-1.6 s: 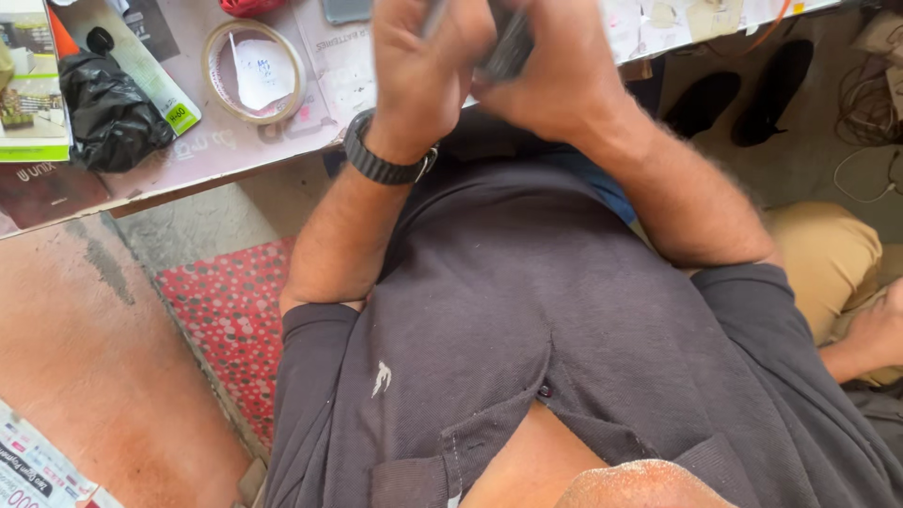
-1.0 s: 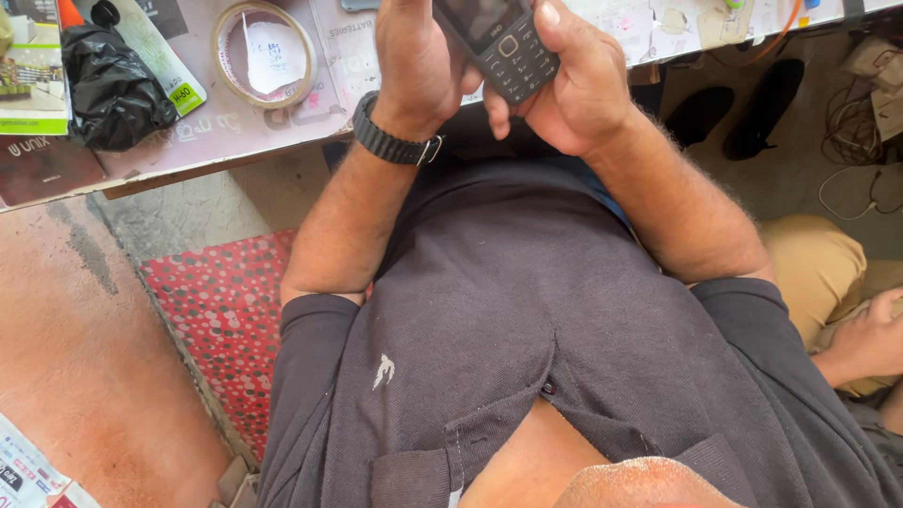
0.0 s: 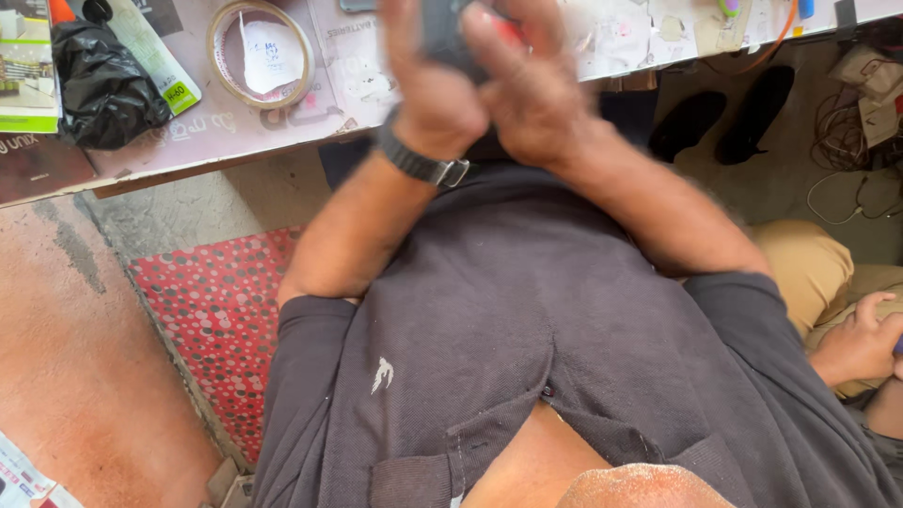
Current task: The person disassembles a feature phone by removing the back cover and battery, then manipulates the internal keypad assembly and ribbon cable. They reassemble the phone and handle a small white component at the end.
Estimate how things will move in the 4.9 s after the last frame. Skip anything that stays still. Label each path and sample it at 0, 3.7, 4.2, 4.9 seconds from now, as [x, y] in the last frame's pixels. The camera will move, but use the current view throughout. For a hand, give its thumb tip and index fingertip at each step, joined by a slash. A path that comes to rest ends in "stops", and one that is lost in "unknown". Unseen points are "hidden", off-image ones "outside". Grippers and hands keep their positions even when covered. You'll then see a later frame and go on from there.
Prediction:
black feature phone: [459, 25] [506, 13] [502, 2] outside
right hand: [498, 72]/[486, 19] outside [534, 11]/outside [526, 16]/[480, 2]

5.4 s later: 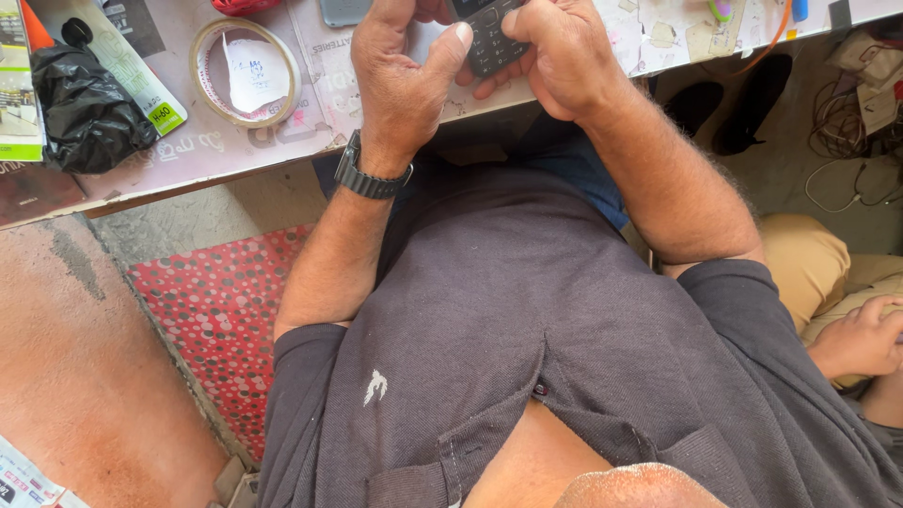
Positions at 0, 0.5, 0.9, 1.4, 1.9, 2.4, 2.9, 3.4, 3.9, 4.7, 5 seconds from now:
black feature phone: [487, 20] [489, 15] [491, 37] [493, 48] [502, 48] [502, 43] [497, 41] [498, 37] [498, 25] [496, 36] [494, 25]
left hand: [463, 33]/outside [461, 28]/[454, 1] [460, 26]/[454, 16] [466, 26]/[465, 28] [460, 25]/[467, 34] [459, 22]/[469, 26] [454, 20]/[461, 27] [461, 32]/[459, 23] [458, 22]/[453, 8] [455, 25]/[451, 14] [458, 25]/outside
right hand: [516, 25]/[475, 21] [520, 34]/outside [518, 45]/[476, 39] [515, 48]/[487, 54] [534, 26]/[492, 42] [533, 24]/[492, 37] [525, 48]/[487, 45] [499, 58]/[486, 50] [511, 55]/[480, 37] [526, 53]/[482, 41] [527, 42]/[480, 21]

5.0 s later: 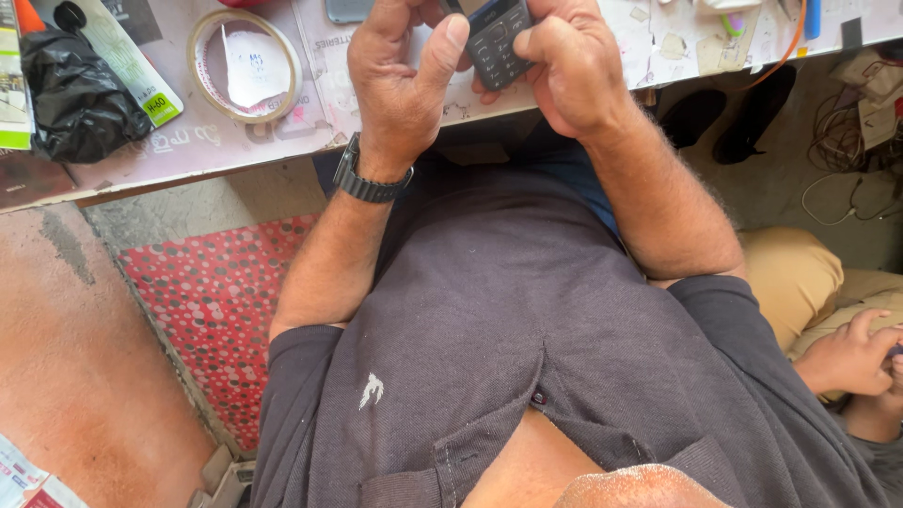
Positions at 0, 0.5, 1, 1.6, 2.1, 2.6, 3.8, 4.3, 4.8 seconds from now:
black feature phone: [497, 27] [496, 35] [494, 29] [494, 51] [484, 68] [493, 44] [496, 63] stops
left hand: [460, 27]/outside [463, 33]/outside [459, 28]/outside [450, 31]/[458, 27] [451, 36]/[445, 73] [460, 28]/[477, 9] [461, 40]/[478, 41] [463, 53]/[463, 75] [463, 53]/[475, 54]
right hand: [529, 45]/[482, 22] [530, 41]/[485, 20] [520, 59]/[477, 17] [528, 24]/[499, 38] [533, 30]/[522, 47] [540, 16]/[516, 18] [539, 24]/[528, 27] unknown

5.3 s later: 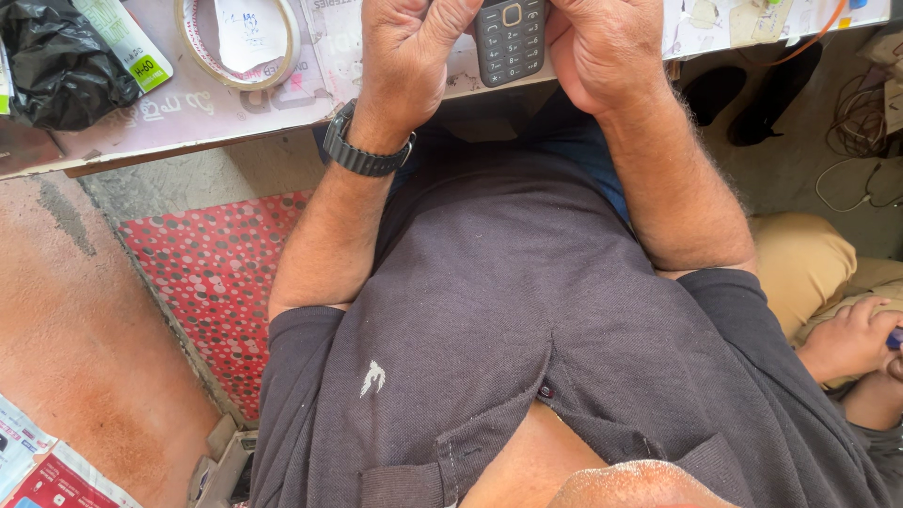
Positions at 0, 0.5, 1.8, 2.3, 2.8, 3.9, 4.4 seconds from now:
black feature phone: [511, 23] [510, 22] [502, 16] [507, 8] [510, 8] [501, 3] outside

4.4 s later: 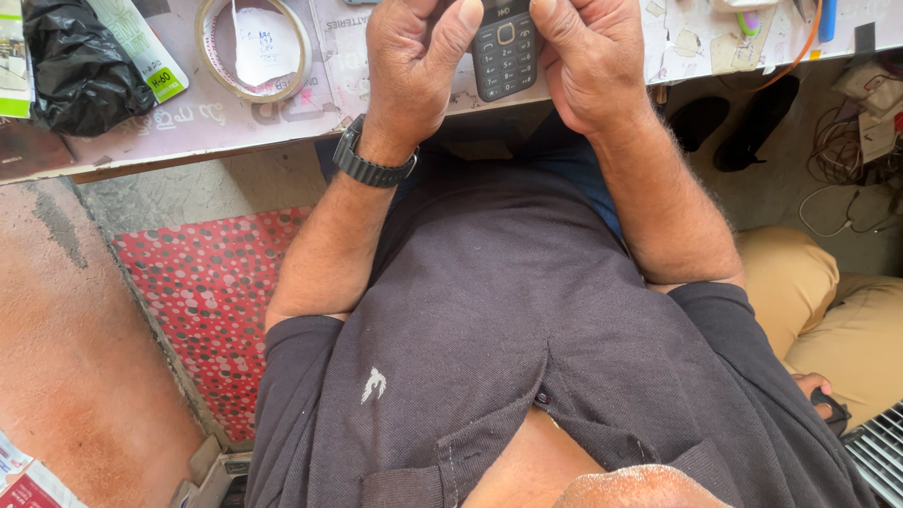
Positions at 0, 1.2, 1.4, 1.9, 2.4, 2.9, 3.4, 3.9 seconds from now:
black feature phone: [505, 31] [514, 48] [509, 49] [510, 56] [546, 62] [549, 64] [537, 34] [503, 34]
left hand: [471, 12]/outside [472, 62]/[460, 24] [469, 68]/[457, 31] [477, 72]/[478, 38] [517, 80]/[542, 45] [523, 78]/[540, 48] [469, 54]/outside [511, 88]/[517, 22]
right hand: [545, 4]/[521, 9] [535, 75]/[550, 33] [534, 73]/[551, 36] [539, 82]/[556, 54] [537, 83]/[560, 60] [537, 81]/[555, 52] [566, 68]/[587, 64] [541, 90]/[546, 91]

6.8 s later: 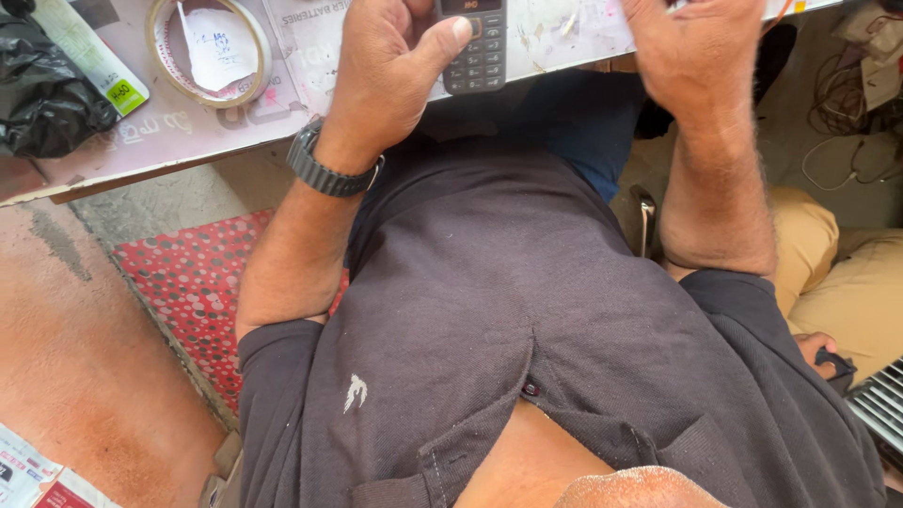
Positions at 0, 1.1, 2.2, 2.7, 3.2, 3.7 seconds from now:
black feature phone: [473, 28] [500, 5] [510, 34] [505, 10] [518, 28] [510, 0]
left hand: [461, 27]/[470, 8] [496, 24]/outside [496, 39]/[472, 16] [484, 11]/outside [491, 28]/[484, 13] [508, 46]/outside
right hand: outside/[637, 2] [530, 20]/[508, 7] [541, 27]/[544, 38] [520, 65]/[517, 2] [488, 57]/[523, 8] [542, 15]/outside

